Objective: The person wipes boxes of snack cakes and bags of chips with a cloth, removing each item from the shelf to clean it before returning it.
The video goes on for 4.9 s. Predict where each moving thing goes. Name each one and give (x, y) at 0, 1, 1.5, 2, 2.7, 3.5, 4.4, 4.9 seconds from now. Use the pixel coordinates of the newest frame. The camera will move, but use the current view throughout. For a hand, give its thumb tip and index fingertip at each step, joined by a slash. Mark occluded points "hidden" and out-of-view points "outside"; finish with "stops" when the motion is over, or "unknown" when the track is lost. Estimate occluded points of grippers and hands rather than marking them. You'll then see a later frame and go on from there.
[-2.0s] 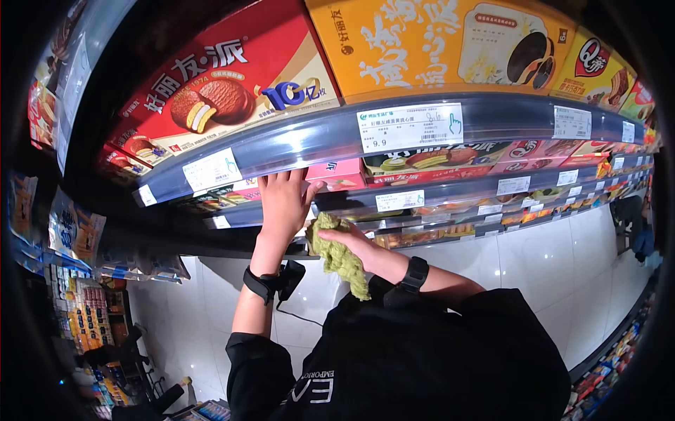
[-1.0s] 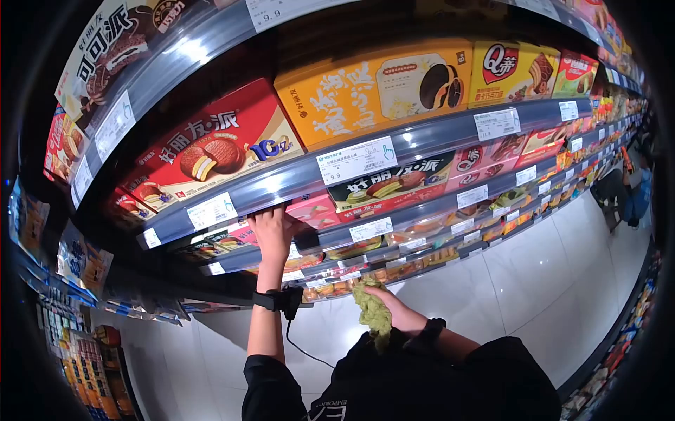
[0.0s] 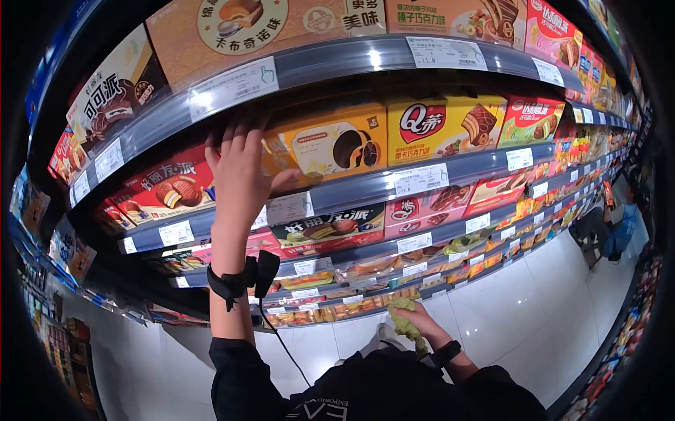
green cloth: (405, 320) (415, 290) (416, 290) (374, 311) (278, 346) (255, 358) (275, 391) (260, 413)
orange-yellow egg yolk pie box: (316, 145) (306, 154) (305, 174) (413, 309) (327, 320) (296, 335) (269, 325) (301, 331)
left hand: (291, 171)/(268, 117) (295, 162)/(272, 125) (284, 177)/(298, 140) (349, 319)/(317, 287) (302, 353)/(282, 327) (253, 373)/(247, 343) (222, 365)/(224, 340) (245, 354)/(270, 350)
right hand: (399, 310)/(396, 306) (409, 283)/(405, 284) (410, 283)/(406, 283) (381, 286)/(376, 285) (292, 358)/(275, 350) (270, 370)/(254, 365) (283, 404)/(274, 404) outside

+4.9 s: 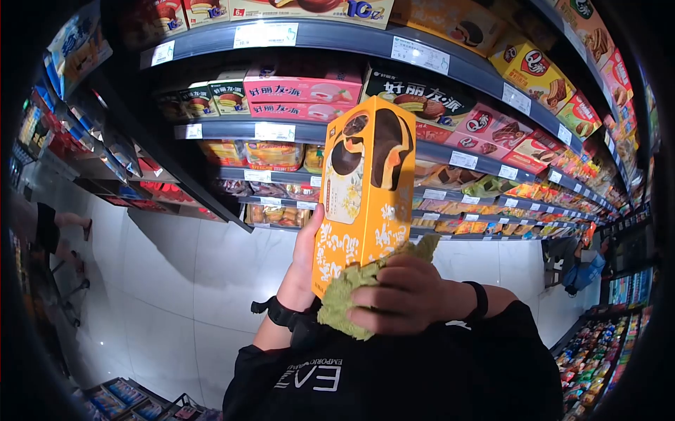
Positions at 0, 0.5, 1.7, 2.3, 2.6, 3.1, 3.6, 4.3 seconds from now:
green cloth: (353, 295) (398, 249) (366, 256) (463, 203) (472, 227) (456, 175) (448, 203) hidden
orange-yellow egg yolk pie box: (364, 200) (344, 205) (376, 232) (371, 247) (381, 259) (375, 245) (382, 232) (455, 229)
left hand: (317, 204)/(366, 198) (306, 216)/(339, 203) (371, 243)/(423, 256) (372, 256)/(413, 282) (379, 269)/(419, 301) (371, 253)/(408, 279) (377, 240)/(416, 244) (397, 261)/(384, 187)
right hand: (370, 312)/(361, 314) (402, 264)/(406, 251) (377, 281)/(362, 281) (472, 220)/(474, 211) (470, 247)/(479, 236) (455, 209)/(459, 191) (442, 217)/(453, 199) (451, 212)/(445, 201)

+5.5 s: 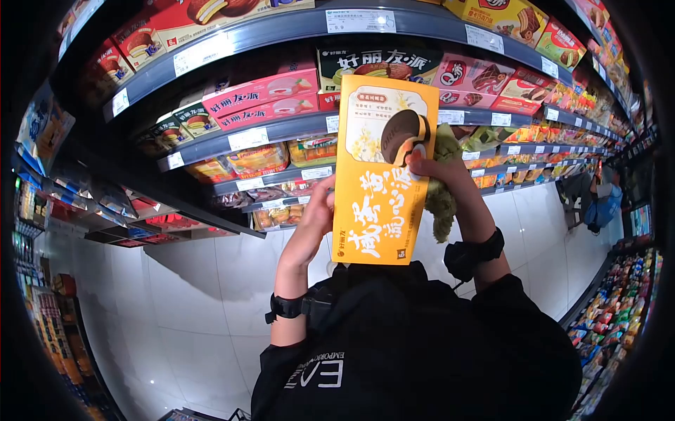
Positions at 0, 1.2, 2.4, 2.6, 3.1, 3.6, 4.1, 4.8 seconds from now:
green cloth: (443, 184) (421, 219) (449, 134) (449, 131) (459, 137) (467, 140) (465, 146) (455, 150)
orange-yellow egg yolk pie box: (384, 171) outside outside outside outside outside outside outside
red Choco Pie box: (221, 16) (221, 16) (221, 16) (221, 16) (221, 16) (221, 16) outside outside
left hand: (335, 206)/(341, 178) (357, 49)/outside outside outside outside outside outside outside
right hand: (416, 165)/(411, 140) (413, 228)/(413, 213) (450, 138)/(447, 131) (450, 135)/(448, 128) (460, 139)/(458, 133) (469, 144)/(466, 137) (465, 146)/(463, 140) (456, 152)/(453, 145)

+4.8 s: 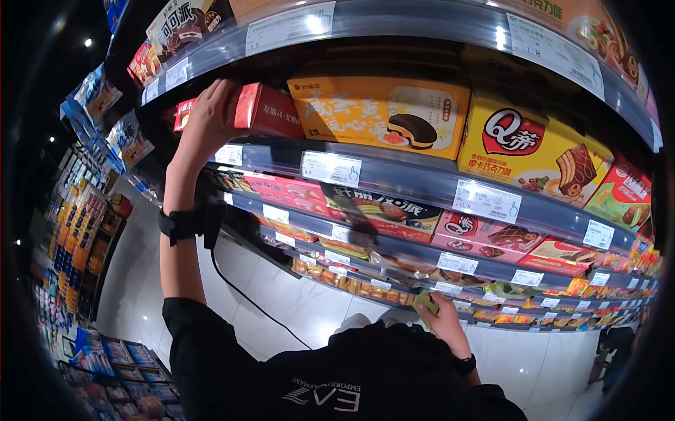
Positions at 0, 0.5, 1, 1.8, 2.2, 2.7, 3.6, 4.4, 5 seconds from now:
green cloth: (426, 303) (409, 297) (273, 274) (231, 284) (241, 323) (204, 337) (216, 327) (234, 338) (240, 352)
red Choco Pie box: (241, 111) (169, 240) (314, 290) (264, 313) (256, 294) (228, 324) (271, 323) (297, 314) (301, 294)
left hand: (247, 120)/(242, 85) (151, 236)/(138, 228) (269, 255)/(266, 245) (229, 275)/(245, 272) (211, 264)/(231, 259) (207, 283)/(220, 286) (247, 283)/(264, 285) (261, 283)/(279, 280) (261, 286)/(274, 276)
right hand: (423, 306)/(430, 297) (406, 302)/(413, 287) (289, 294)/(273, 279) (239, 306)/(234, 294) (248, 338)/(237, 331) (209, 336)/(199, 325) (217, 333)/(215, 319) (231, 343)/(237, 331) (245, 356)/(232, 348)

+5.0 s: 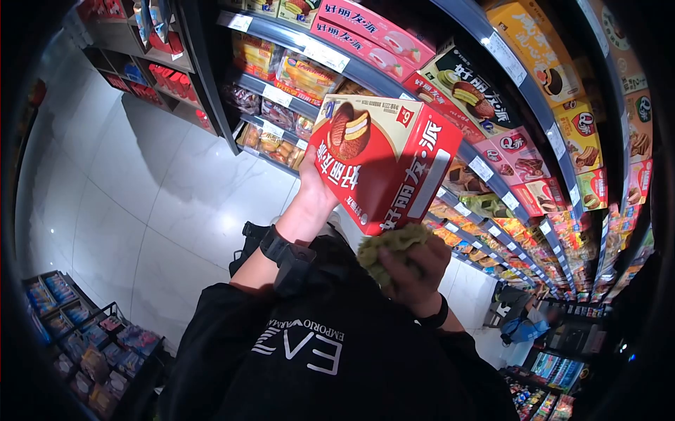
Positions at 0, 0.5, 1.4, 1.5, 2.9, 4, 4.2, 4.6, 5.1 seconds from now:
green cloth: (386, 250) (454, 159) (399, 267) (378, 273) (373, 247) (475, 173) (470, 154) (464, 150) (439, 245)
red Choco Pie box: (382, 160) (371, 144) (425, 141) (435, 210) (393, 184) (402, 236) (391, 236) (365, 213) (364, 212)
left hand: (320, 142)/(350, 130) (309, 151)/(340, 142) (390, 202)/(343, 95) (384, 222)/(369, 119) (381, 159)/(380, 153) (388, 176)/(418, 189) (394, 184)/(423, 196) (393, 204)/(423, 241) (385, 200)/(415, 242)
right hand: (381, 256)/(381, 248) (445, 160)/(458, 139) (417, 221)/(394, 201) (400, 241)/(378, 229) (374, 264)/(368, 258) (470, 179)/(484, 158) (470, 157)/(480, 137) (469, 147)/(469, 136) (438, 232)/(442, 182)

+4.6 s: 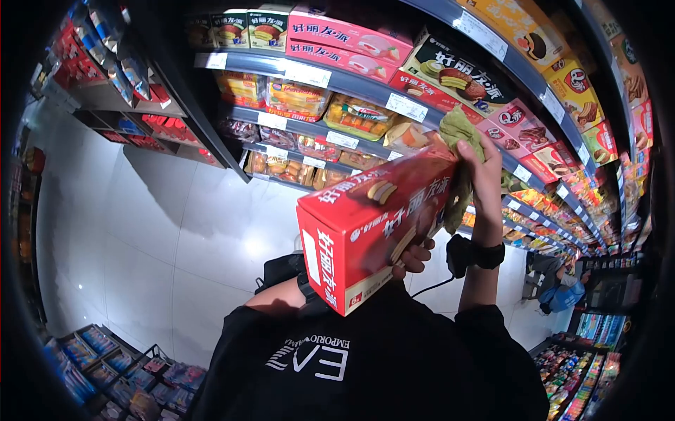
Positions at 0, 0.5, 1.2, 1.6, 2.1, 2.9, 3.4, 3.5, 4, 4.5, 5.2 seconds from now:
green cloth: (460, 142) (454, 240) (435, 225) (441, 213) (432, 221) (429, 229) (425, 233) (426, 233) (423, 234) (410, 230) (392, 181)
red Choco Pie box: (374, 226) (372, 226) (369, 204) (375, 196) outside outside outside outside outside outside outside
left hand: (400, 213)/(435, 243) (392, 209)/(429, 243) (359, 210)/(355, 164) (388, 204)/(383, 162) outside outside outside outside outside outside unknown
right hand: (463, 139)/(462, 127) (451, 228)/(447, 176) (422, 222)/(425, 200) (419, 228)/(427, 192) (421, 225)/(422, 204) (421, 228)/(421, 211) (415, 235)/(416, 220) (416, 236)/(416, 221) (414, 236)/(414, 223) (401, 233)/(401, 223) (385, 190)/(388, 185)

